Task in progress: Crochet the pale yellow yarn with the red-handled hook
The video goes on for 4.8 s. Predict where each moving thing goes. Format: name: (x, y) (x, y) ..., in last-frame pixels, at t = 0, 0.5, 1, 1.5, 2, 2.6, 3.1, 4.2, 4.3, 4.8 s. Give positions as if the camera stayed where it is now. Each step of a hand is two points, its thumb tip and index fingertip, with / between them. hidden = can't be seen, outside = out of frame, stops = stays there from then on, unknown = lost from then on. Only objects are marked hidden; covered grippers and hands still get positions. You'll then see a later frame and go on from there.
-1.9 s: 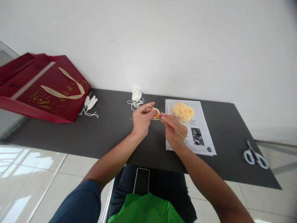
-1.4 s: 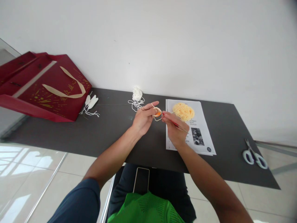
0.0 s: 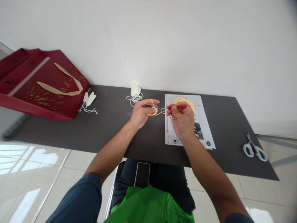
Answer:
red-handled crochet hook: (177, 107) (172, 107) (171, 107) (170, 109) (169, 110) (175, 107) (178, 107) (176, 108) stops
left hand: (157, 111)/(158, 103) (158, 107)/(157, 104) (159, 108)/(159, 101) (160, 106)/(158, 100) (157, 104)/(156, 97) (159, 108)/(159, 98) (158, 108)/(158, 97) (152, 114)/(159, 111) (152, 114)/(159, 111) (155, 112)/(159, 109)
right hand: (172, 105)/(177, 105) (169, 105)/(171, 107) (167, 105)/(169, 106) (166, 108)/(165, 106) (163, 110)/(163, 106) (169, 107)/(173, 107) (172, 106)/(176, 106) (170, 109)/(174, 108) (171, 109)/(175, 108) (171, 106)/(174, 107)

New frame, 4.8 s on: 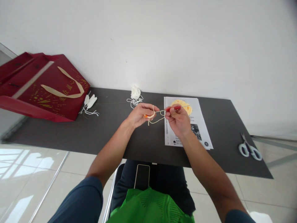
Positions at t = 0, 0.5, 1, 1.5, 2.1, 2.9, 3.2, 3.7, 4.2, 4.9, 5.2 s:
red-handled crochet hook: (173, 109) (170, 109) (169, 110) (175, 111) (176, 112) (169, 119) (169, 118) (173, 111) (170, 116) (167, 118) (167, 117)
small orange and pale yellow yarn crochet piece: (149, 116) (156, 115) (157, 114) (156, 114) (156, 114) (154, 110) (154, 110) (155, 111) (155, 111) (155, 109) (156, 108)
left hand: (155, 114)/(159, 111) (159, 110)/(161, 102) (158, 111)/(159, 99) (157, 111)/(157, 98) (157, 110)/(156, 99) (152, 106)/(150, 100) (152, 106)/(150, 100) (154, 107)/(152, 99) (152, 107)/(151, 101) (155, 105)/(149, 99) (156, 106)/(152, 98)
right hand: (170, 108)/(172, 109) (167, 108)/(168, 109) (167, 108)/(168, 109) (170, 109)/(174, 110) (170, 111)/(175, 111) (163, 117)/(162, 115) (163, 115)/(163, 113) (169, 109)/(170, 109) (164, 115)/(164, 114) (160, 116)/(159, 112) (160, 115)/(161, 111)

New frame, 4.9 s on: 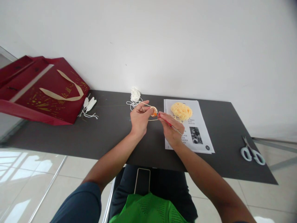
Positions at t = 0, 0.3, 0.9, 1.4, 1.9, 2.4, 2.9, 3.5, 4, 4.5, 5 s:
red-handled crochet hook: (167, 121) (167, 120) (175, 114) (176, 114) (177, 114) (175, 111) (171, 112) (170, 113) (169, 114) (168, 117) (174, 111)
small orange and pale yellow yarn crochet piece: (155, 112) (156, 112) (156, 115) (154, 117) (152, 119) (154, 117) (153, 114) (155, 116) stops
left hand: (154, 108)/(149, 102) (155, 109)/(152, 101) (157, 113)/(155, 102) (154, 115)/(159, 111) (156, 116)/(158, 108) (159, 114)/(157, 112) (157, 110)/(155, 105) (159, 111)/(158, 108) (159, 112)/(157, 106) (156, 109)/(155, 103) (158, 113)/(158, 105)
right hand: (160, 120)/(159, 116) (160, 119)/(161, 115) (167, 114)/(170, 113) (169, 113)/(172, 113) (169, 114)/(173, 114) (171, 111)/(173, 112) (168, 111)/(169, 110) (166, 112)/(167, 112) (165, 114)/(167, 112) (162, 117)/(163, 113) (170, 111)/(173, 110)

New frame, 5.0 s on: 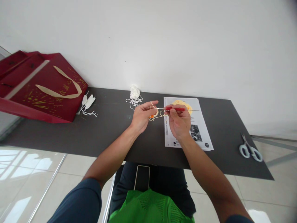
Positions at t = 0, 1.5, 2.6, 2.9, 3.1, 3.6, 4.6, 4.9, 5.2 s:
red-handled crochet hook: (175, 109) (180, 112) (180, 112) (180, 112) (179, 112) (176, 109) (176, 111) (176, 113) (174, 116)
left hand: (159, 110)/(158, 102) (158, 111)/(158, 104) (158, 111)/(155, 108) (158, 111)/(155, 108) (158, 110)/(155, 108) (158, 110)/(155, 107) (157, 110)/(154, 97) (156, 109)/(152, 98) (155, 109)/(150, 98)
right hand: (171, 109)/(174, 107) (175, 111)/(179, 110) (175, 111)/(179, 110) (174, 112)/(178, 110) (174, 112)/(178, 110) (172, 110)/(176, 108) (171, 110)/(175, 110) (170, 112)/(174, 111) (167, 115)/(169, 114)

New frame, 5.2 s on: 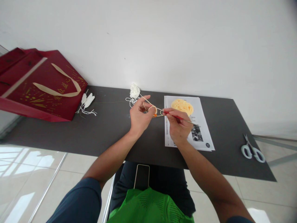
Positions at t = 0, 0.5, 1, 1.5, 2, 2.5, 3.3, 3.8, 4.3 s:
red-handled crochet hook: (174, 116) (167, 124) (168, 118) (174, 109) (175, 107) (171, 109) (170, 115) (171, 114) (176, 111)
small orange and pale yellow yarn crochet piece: (155, 112) (153, 109) (156, 109) (157, 112) (158, 110) (159, 111) (159, 109) (159, 107) (159, 112)
left hand: (155, 108)/(151, 97) (154, 104)/(148, 97) (156, 105)/(150, 96) (159, 109)/(153, 95) (161, 108)/(154, 96) (161, 108)/(155, 96) (160, 104)/(152, 95) (161, 104)/(156, 96) (163, 110)/(158, 98)
right hand: (168, 114)/(170, 114) (160, 122)/(158, 118) (161, 116)/(161, 113) (169, 110)/(172, 107) (166, 107)/(165, 107) (164, 108)/(162, 106) (164, 112)/(162, 107) (164, 112)/(163, 107) (169, 109)/(167, 108)

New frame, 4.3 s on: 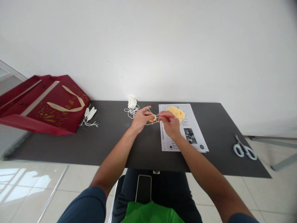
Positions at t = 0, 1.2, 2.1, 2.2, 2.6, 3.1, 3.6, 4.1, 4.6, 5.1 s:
left hand: (156, 117)/(151, 107) (154, 117)/(153, 109) (155, 113)/(150, 103) (155, 114)/(150, 104) (154, 113)/(152, 107) (156, 115)/(153, 106) (156, 115)/(153, 106) (154, 119)/(155, 109) (152, 122)/(156, 113) (152, 121)/(155, 114)
right hand: (160, 116)/(159, 115) (163, 112)/(163, 113) (159, 115)/(158, 113) (158, 117)/(157, 114) (157, 117)/(156, 114) (163, 112)/(165, 113) (166, 112)/(168, 112) (164, 113)/(166, 114) stops

